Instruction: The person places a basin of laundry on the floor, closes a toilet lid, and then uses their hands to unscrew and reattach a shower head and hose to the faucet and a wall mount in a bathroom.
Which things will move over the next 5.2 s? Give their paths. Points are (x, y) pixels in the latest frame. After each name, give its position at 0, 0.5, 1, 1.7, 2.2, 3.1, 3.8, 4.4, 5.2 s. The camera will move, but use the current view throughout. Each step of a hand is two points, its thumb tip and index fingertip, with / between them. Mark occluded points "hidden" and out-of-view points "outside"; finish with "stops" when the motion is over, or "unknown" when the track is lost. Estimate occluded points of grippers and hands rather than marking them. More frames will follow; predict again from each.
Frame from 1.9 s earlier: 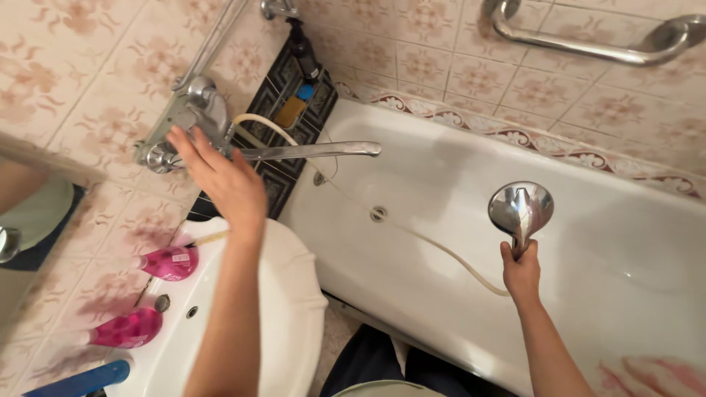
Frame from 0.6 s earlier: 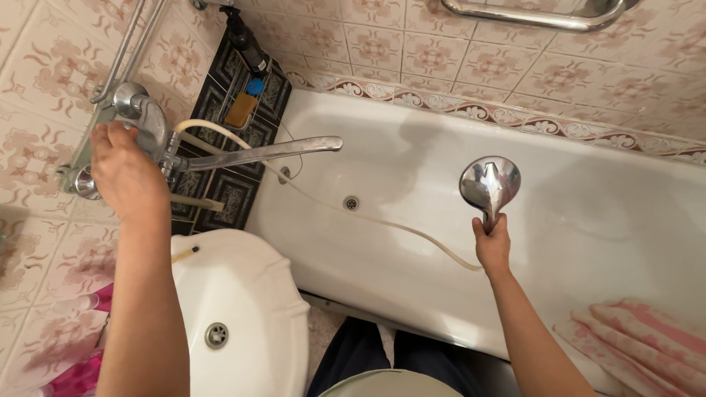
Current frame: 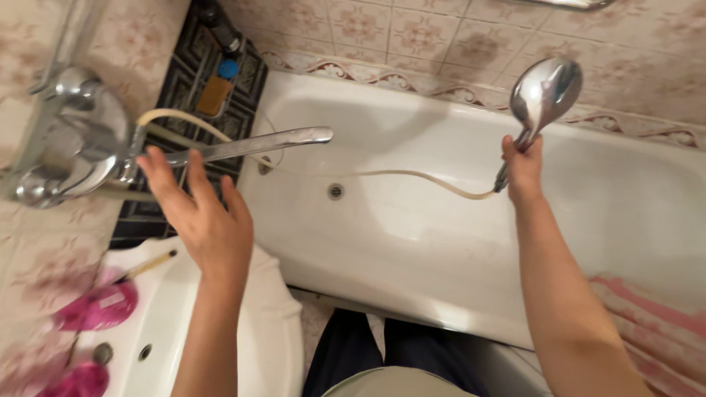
chrome shower head with hose: (545, 97) outside outside outside outside (537, 175) (522, 164) (515, 156) (515, 157)
pink floral shower curtain: (660, 336) (660, 336) (660, 336) (660, 336) (660, 336) (660, 336) outside outside outside
left hand: (224, 179)/(195, 152) (334, 190)/(328, 175) (360, 197)/(358, 181) (378, 204)/(378, 186) (394, 208)/(396, 192) (525, 207)/(514, 196) (509, 195)/(498, 185) (504, 189)/(492, 181) (502, 191)/(490, 183)
right hand: (505, 138)/(518, 136) (628, 156)/(641, 158) (672, 194)/(702, 194) outside (699, 286)/outside (552, 256)/(586, 236) outside outside outside

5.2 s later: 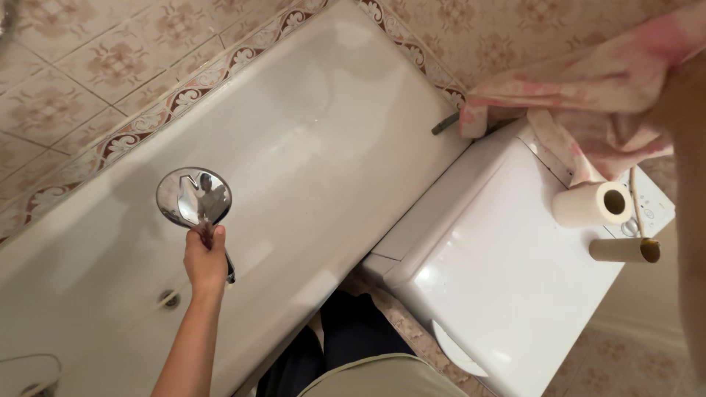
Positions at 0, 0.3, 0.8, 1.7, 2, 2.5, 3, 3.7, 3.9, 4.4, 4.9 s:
chrome shower head with hose: (194, 200) (190, 205) (193, 207) (227, 184) (225, 190) (231, 188) (250, 196) (306, 124) (327, 90) (400, 96) (426, 147)
pink floral shower curtain: (596, 99) (581, 109) (555, 124) (593, 146) (642, 134) (598, 113) (522, 140) stops
left hand: (221, 228)/(211, 231) (217, 233)/(207, 236) (219, 237)/(206, 237) (246, 216)/(236, 219) (244, 221)/(233, 225) (248, 220)/(238, 222) (262, 229)/(251, 226) (267, 214)/(257, 203) (252, 254)/(244, 246) (244, 282)/(241, 276) (248, 287)/(244, 282)
right hand: (625, 106)/(664, 73) (619, 123)/(651, 98) (576, 133)/(597, 103) (676, 100)/outside (692, 97)/outside (625, 106)/(637, 103) (406, 193)/(403, 190) (299, 174)/(308, 167) (320, 141)/(329, 134) (379, 140)/(393, 130) (395, 180)/(407, 175)

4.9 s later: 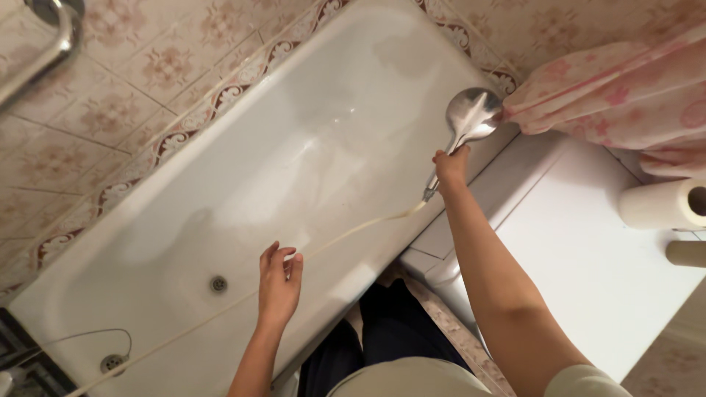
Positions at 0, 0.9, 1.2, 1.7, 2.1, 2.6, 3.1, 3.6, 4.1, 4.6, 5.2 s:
chrome shower head with hose: (473, 116) (389, 191) (369, 150) (322, 253) (273, 314) (267, 259) (274, 246) (318, 238) (371, 212) (356, 243) (331, 281)
left hand: (299, 255)/(293, 250) (263, 343)/(257, 339) (267, 360)/(263, 356) outside outside (264, 352)/(278, 345) (231, 280)/(230, 281) (243, 255)/(237, 263) (259, 359)/(249, 361) (242, 375)/(232, 377) outside
right hand: (438, 151)/(450, 146) (378, 223)/(384, 218) (386, 185)/(387, 172) (347, 235)/(339, 235) (303, 299)/(296, 293) (254, 302)/(261, 291) (277, 280)/(281, 273) (290, 244)/(294, 230) (340, 219)/(344, 207) (327, 254)/(329, 244) (300, 291)/(304, 278)

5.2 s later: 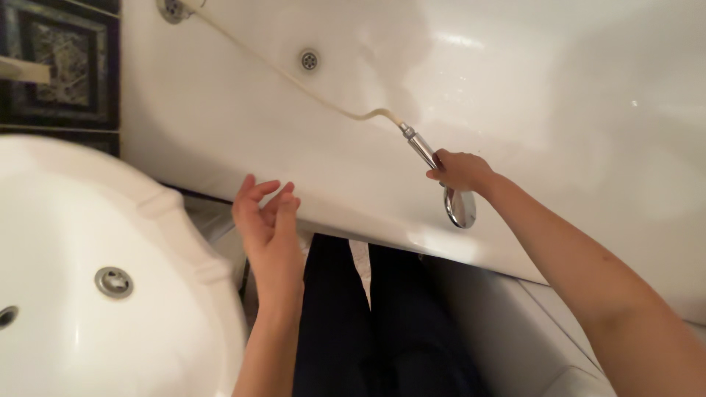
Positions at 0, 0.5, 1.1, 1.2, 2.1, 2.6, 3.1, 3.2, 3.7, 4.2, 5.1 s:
chrome shower head with hose: (459, 204) (426, 198) (368, 192) (352, 190) (224, 152) (223, 175) (186, 150) (186, 143) (224, 150) (200, 182) (185, 127)
left hand: (289, 197)/(277, 181) (239, 230)/(228, 212) (191, 258)/(178, 240) (178, 267)/(163, 246) (118, 310)/(106, 290) (130, 305)/(118, 284) (128, 307)/(117, 289) (130, 306)/(121, 289) (270, 197)/(250, 195) (240, 162)/(233, 163) (227, 131)/(212, 138)
right hand: (429, 174)/(440, 169) (404, 160)/(419, 154) (367, 143)/(385, 147) (356, 140)/(371, 146) (266, 117)/(267, 129) (236, 126)/(258, 139) (227, 114)/(229, 133) (235, 111)/(235, 127) (273, 126)/(272, 142) (261, 153)/(253, 164) (234, 162)/(231, 139)

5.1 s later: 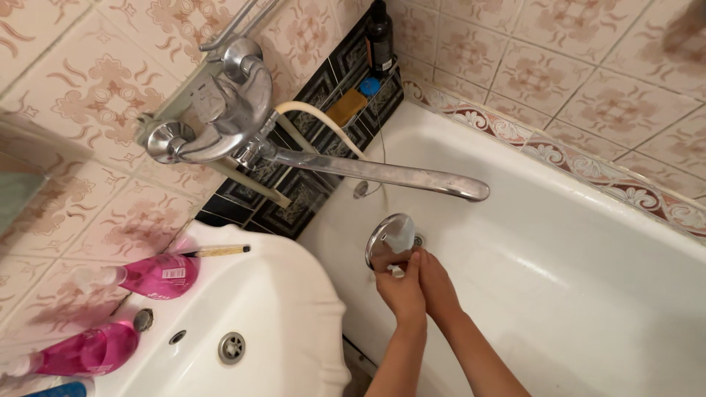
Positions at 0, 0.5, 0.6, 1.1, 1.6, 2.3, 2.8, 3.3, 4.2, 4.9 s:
chrome shower head with hose: (392, 241) (425, 222) (430, 219) (479, 222) (602, 298) outside outside outside (530, 279) (581, 312)
left hand: (418, 254)/(405, 254) (414, 301)/(395, 287) (414, 305)/(397, 293) (414, 306)/(402, 295) (427, 320)/(418, 309) (449, 313)/(441, 301) (449, 318)/(443, 305) (438, 331)/(430, 316) (424, 354)/(419, 340) (418, 322)/(407, 305)
right hand: (402, 269)/(406, 257) (421, 245)/(429, 241) (423, 242)/(431, 237) (441, 240)/(460, 235) (537, 296)/(562, 300) (700, 302)/outside outside outside (552, 332)/(571, 316) (611, 355)/(628, 343)

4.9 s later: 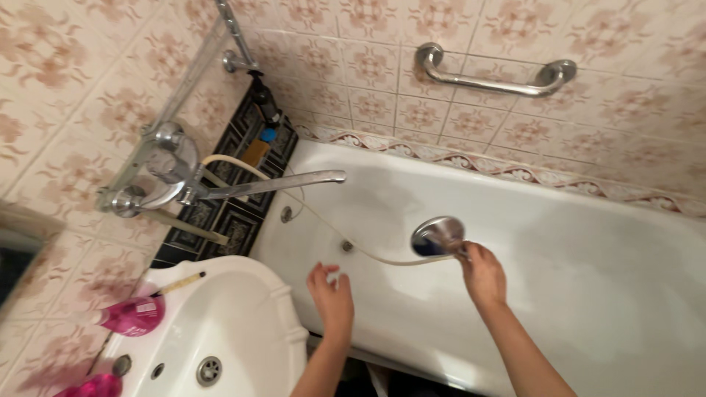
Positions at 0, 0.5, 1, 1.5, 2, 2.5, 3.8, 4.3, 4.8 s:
chrome shower head with hose: (438, 237) (510, 262) (449, 249) (474, 246) (435, 257) (440, 307) (429, 240) (543, 269) (639, 369)
left hand: (342, 276)/(333, 268) (343, 235)/(337, 227) (349, 236)/(345, 230) (356, 256)/(352, 251) (347, 269)/(343, 264) (390, 300)/(387, 296) (399, 296)/(395, 283) stops
right hand: (459, 255)/(465, 245) (527, 286)/(533, 278) (468, 273)/(476, 263) (466, 279)/(481, 273) (469, 273)/(472, 267) (455, 287)/(452, 285) (408, 266)/(413, 266) (502, 283)/(513, 283) (575, 341)/(588, 352)

